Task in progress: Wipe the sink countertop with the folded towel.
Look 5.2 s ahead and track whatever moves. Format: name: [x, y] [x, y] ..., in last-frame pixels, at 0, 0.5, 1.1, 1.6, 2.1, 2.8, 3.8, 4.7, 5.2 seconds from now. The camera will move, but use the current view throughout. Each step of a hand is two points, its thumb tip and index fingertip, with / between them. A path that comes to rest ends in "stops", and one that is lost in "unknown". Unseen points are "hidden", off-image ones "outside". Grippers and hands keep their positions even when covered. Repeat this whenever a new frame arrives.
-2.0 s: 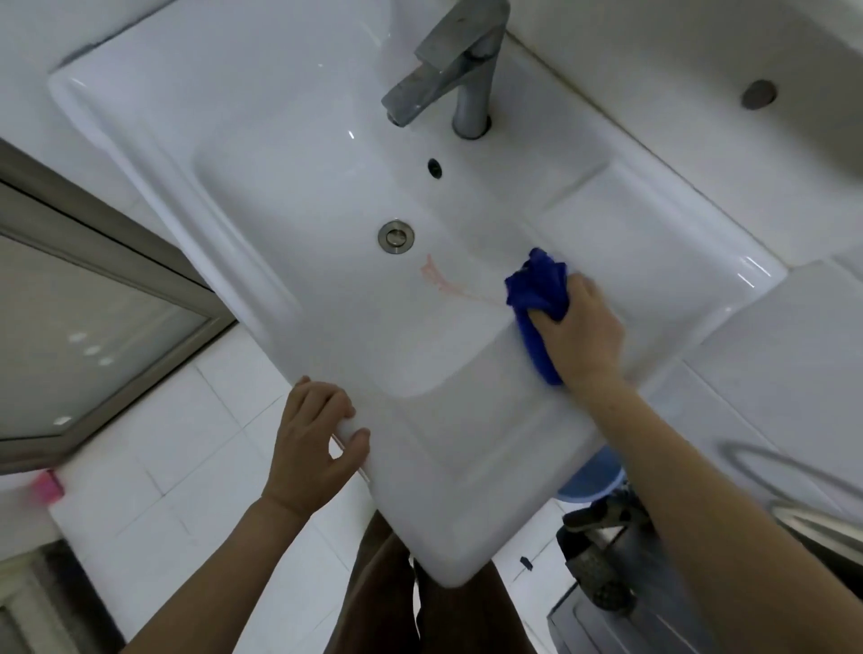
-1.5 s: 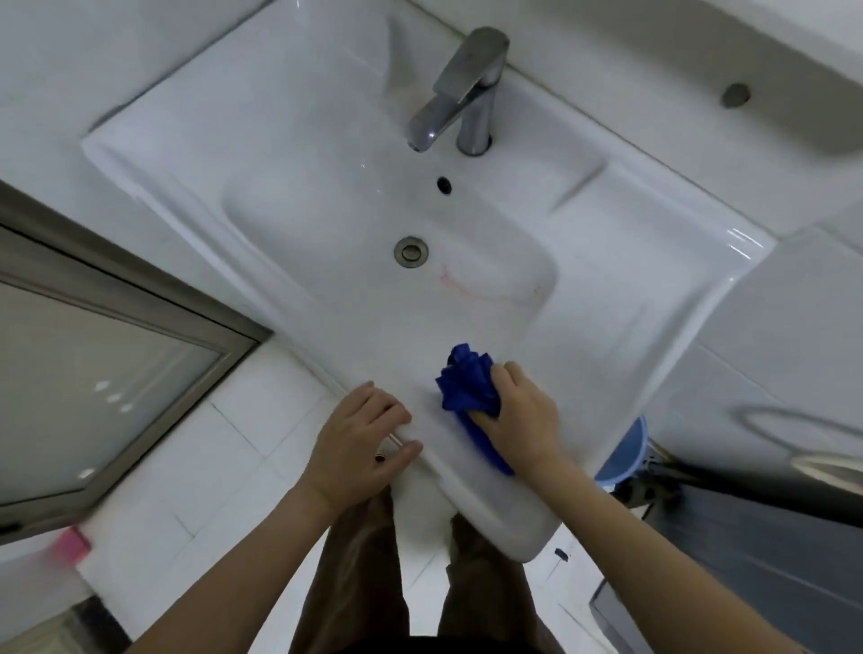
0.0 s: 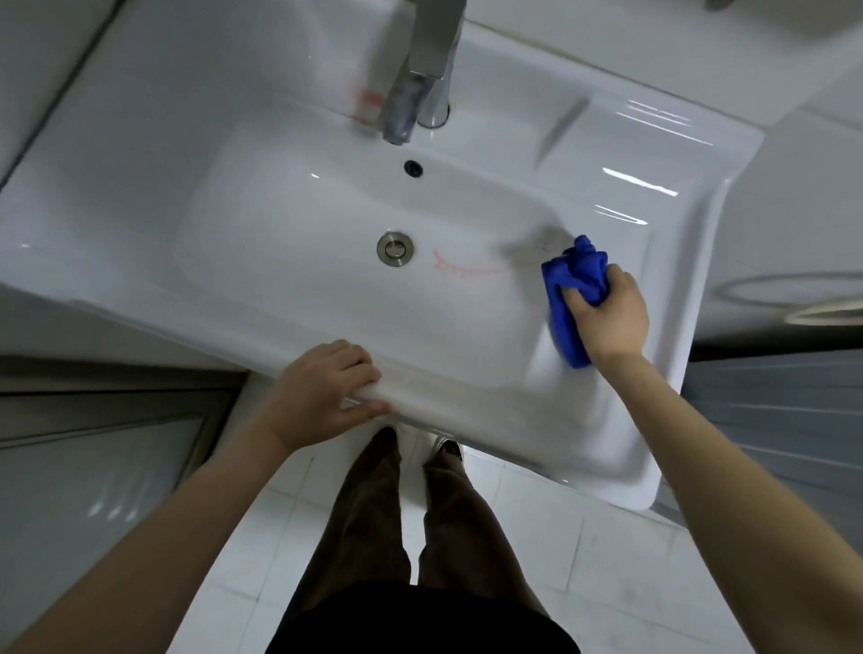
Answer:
blue towel: [573, 290] [517, 232] [408, 270] [395, 302] [316, 279] [462, 369] [359, 320] [331, 139] [322, 67]
left hand: [389, 398]/[372, 380] [344, 354]/[345, 344] [343, 357]/[343, 348] [344, 355]/[347, 346] [343, 350]/[340, 351] [332, 355]/[325, 356] [268, 341]/[255, 349] [226, 116]/[239, 89] [216, 112]/[234, 90]
right hand: [573, 288]/[590, 298] [519, 238]/[537, 221] [407, 276]/[425, 267] [396, 308]/[409, 302] [308, 282]/[330, 283] [448, 355]/[463, 368] [352, 308]/[372, 329] [331, 132]/[342, 158] [316, 72]/[334, 84]

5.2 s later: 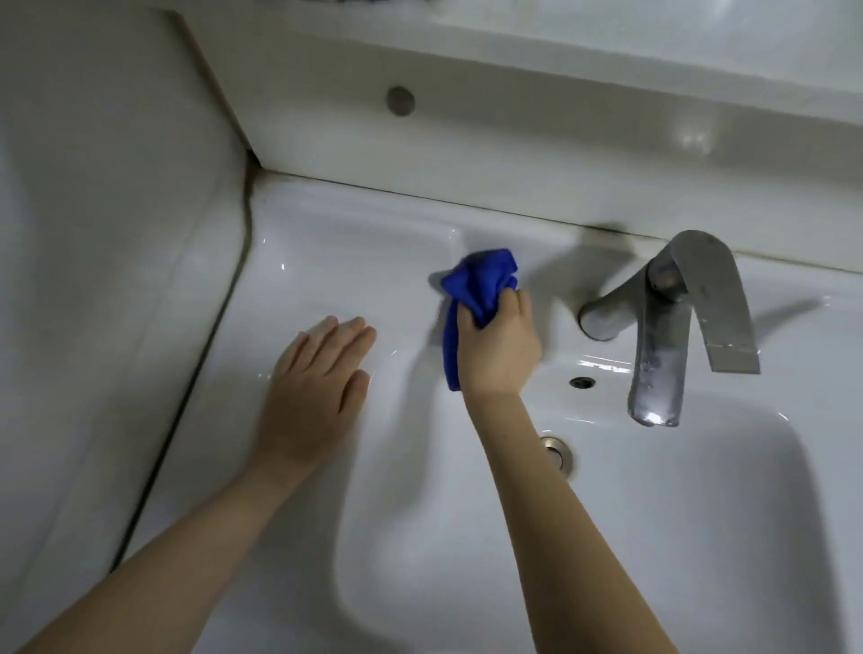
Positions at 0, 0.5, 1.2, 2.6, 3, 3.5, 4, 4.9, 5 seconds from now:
blue towel: [475, 297] [519, 314] [491, 311] [732, 348] [725, 345] [674, 333] [670, 348] [802, 574] [794, 584]
left hand: [355, 370]/[365, 332] [357, 369]/[365, 332] [356, 369]/[366, 331] [360, 373]/[367, 332] [357, 372]/[366, 332] [360, 373]/[367, 333] [360, 375]/[370, 333] [670, 411]/[684, 407] [722, 402]/[740, 402]
right hand: [469, 305]/[489, 312] [517, 321]/[537, 331] [484, 323]/[501, 334] [732, 360]/[745, 370] [728, 349]/[742, 363] [655, 338]/[668, 349] [659, 350]/[676, 361] outside outside

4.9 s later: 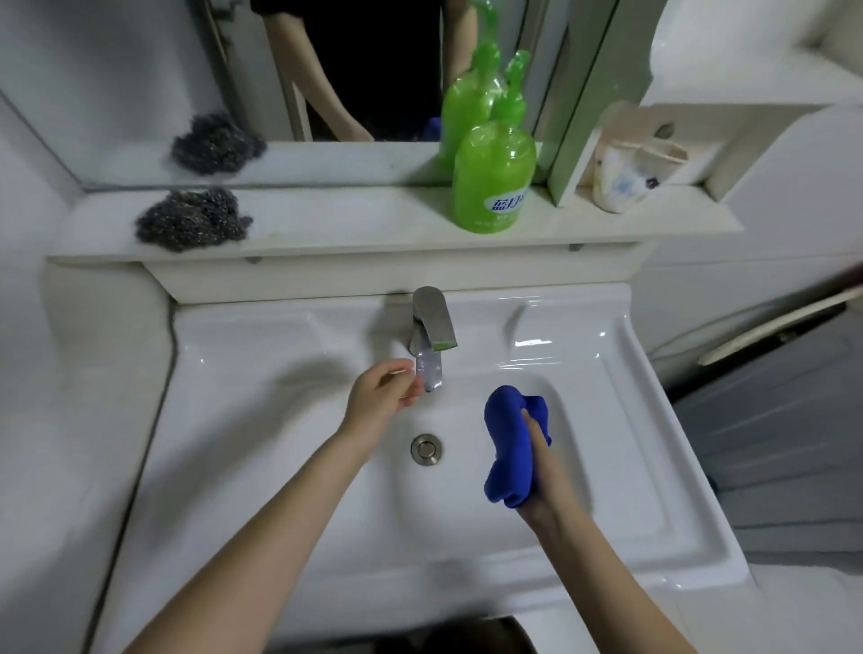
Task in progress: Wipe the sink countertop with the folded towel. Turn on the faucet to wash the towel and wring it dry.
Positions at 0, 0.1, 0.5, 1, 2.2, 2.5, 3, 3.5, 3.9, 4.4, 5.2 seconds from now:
blue towel: [511, 442] [504, 447] [471, 435] [414, 431] [410, 432] [413, 442] [390, 424] [427, 460] [425, 465] [438, 457] [429, 453]
left hand: [408, 374]/[414, 370] [431, 363]/[435, 361] [434, 328]/[446, 323] [389, 398]/[414, 405] [382, 414]/[380, 415] [388, 417]/[400, 426] [394, 435]/[409, 435] [412, 445]/[422, 446] [409, 436]/[415, 442] [421, 449]/[439, 454] [402, 435]/[420, 447]
right hand: [559, 511]/[563, 495] [536, 497]/[534, 489] [497, 487]/[512, 471] [410, 421]/[409, 431] [438, 401]/[428, 404] [423, 401]/[411, 403] [386, 424]/[396, 441] [407, 430]/[420, 445] [414, 442]/[431, 466] [412, 423]/[421, 430] [436, 416]/[441, 428]

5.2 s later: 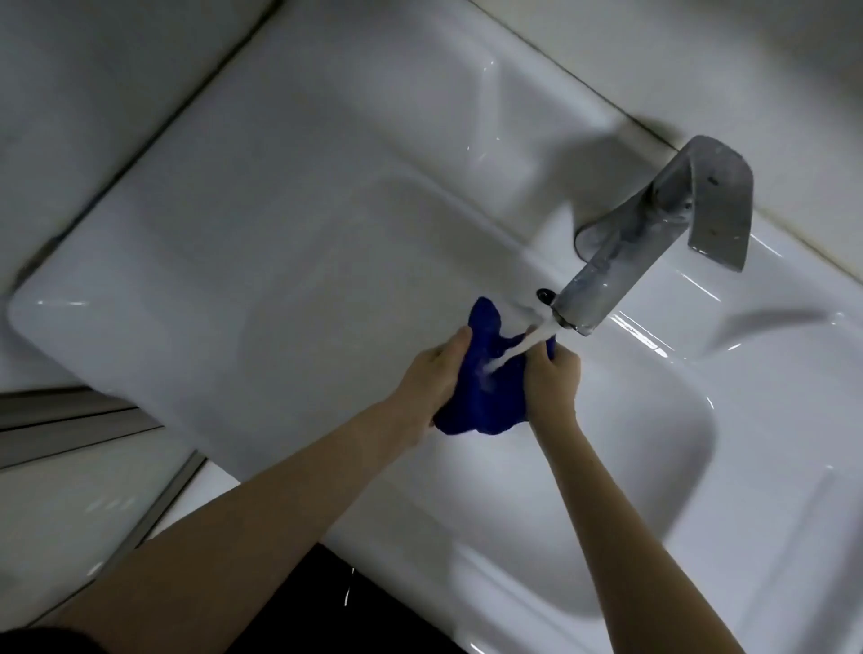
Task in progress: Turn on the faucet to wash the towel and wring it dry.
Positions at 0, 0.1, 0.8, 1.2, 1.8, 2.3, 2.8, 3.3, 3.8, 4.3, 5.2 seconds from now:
blue towel: [488, 378] [483, 371] [552, 386] [490, 383] [450, 386] [435, 393] [496, 450] [607, 608] [527, 503] [520, 459] [569, 627]
chrome faucet lever handle: [720, 202] [720, 202] [720, 202] [720, 202] [720, 202] [740, 223] [782, 236] stops
left hand: [475, 333]/[484, 364] [473, 334]/[464, 357] [522, 344]/[516, 339] [505, 335]/[510, 360] [439, 326]/[446, 354] [437, 295]/[460, 361] [533, 388]/[502, 383] [501, 506]/[702, 529] [466, 404]/[524, 407] [488, 481]/[491, 445] unknown
right hand: [531, 343]/[526, 363] [530, 341]/[517, 358] [627, 374]/[599, 377] [521, 332]/[519, 356] [596, 362]/[592, 351] [644, 348]/[683, 270] [585, 427]/[482, 386] [586, 618]/[455, 565] [481, 604]/[468, 529] [530, 515]/[536, 497] [700, 550]/[682, 433]

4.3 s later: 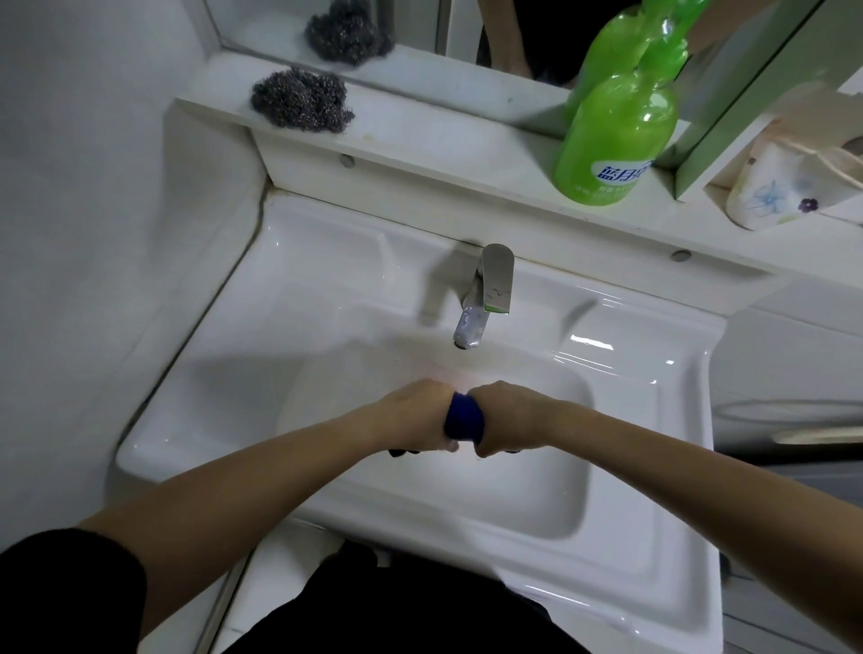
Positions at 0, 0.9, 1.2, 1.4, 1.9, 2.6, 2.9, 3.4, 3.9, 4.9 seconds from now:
blue towel: [464, 418] [468, 413] [465, 410] [468, 403] [465, 399] [486, 363] [481, 362] [436, 362] [452, 386] [441, 428]
right hand: [479, 444]/[475, 428] [481, 360]/[486, 345] [472, 423]/[466, 389] [457, 432]/[467, 400] [457, 426]/[471, 413] [497, 360]/[464, 358] [515, 363]/[473, 358] [506, 432]/[485, 452] [468, 364]/[463, 348] [464, 422]/[468, 407]

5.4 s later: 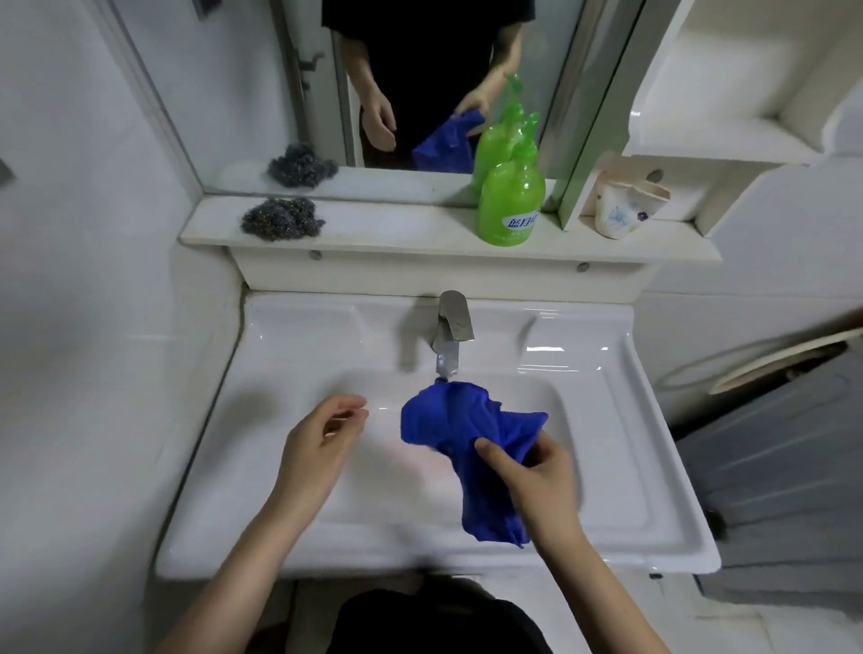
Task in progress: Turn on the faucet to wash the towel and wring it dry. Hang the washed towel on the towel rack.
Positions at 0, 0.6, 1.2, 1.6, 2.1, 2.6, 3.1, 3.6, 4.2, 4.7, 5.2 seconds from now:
blue towel: [475, 448] outside outside outside outside outside outside outside outside outside outside
left hand: [363, 417]/[368, 408] [423, 633]/[431, 649] outside outside [845, 554]/[860, 561] [779, 476]/[809, 474] outside outside outside outside outside
right hand: [481, 444]/[495, 451] outside outside outside outside outside outside outside outside outside outside

